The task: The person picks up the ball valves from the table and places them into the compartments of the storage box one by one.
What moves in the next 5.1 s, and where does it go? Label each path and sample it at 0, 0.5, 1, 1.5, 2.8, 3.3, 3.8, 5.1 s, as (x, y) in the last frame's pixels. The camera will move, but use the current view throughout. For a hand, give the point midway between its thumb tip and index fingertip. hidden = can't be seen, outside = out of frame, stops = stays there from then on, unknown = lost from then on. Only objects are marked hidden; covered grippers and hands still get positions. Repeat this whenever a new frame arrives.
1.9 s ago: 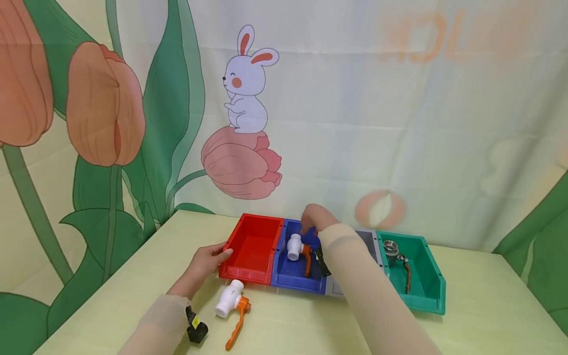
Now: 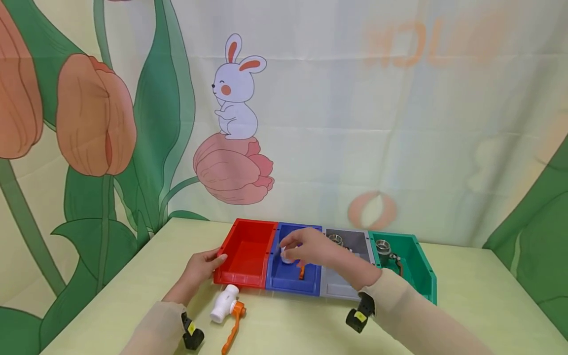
white ball valve with orange handle: (230, 308) (230, 308) (230, 308) (230, 308) (227, 307) (227, 305) hidden (244, 228)
right hand: (275, 244) (260, 276) (247, 291) (240, 294) (235, 298) (236, 297) unknown

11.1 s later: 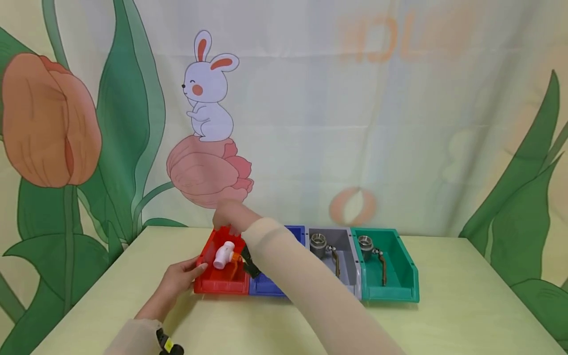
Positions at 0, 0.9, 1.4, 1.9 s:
right hand: (220, 222) (255, 228) (279, 251) unknown

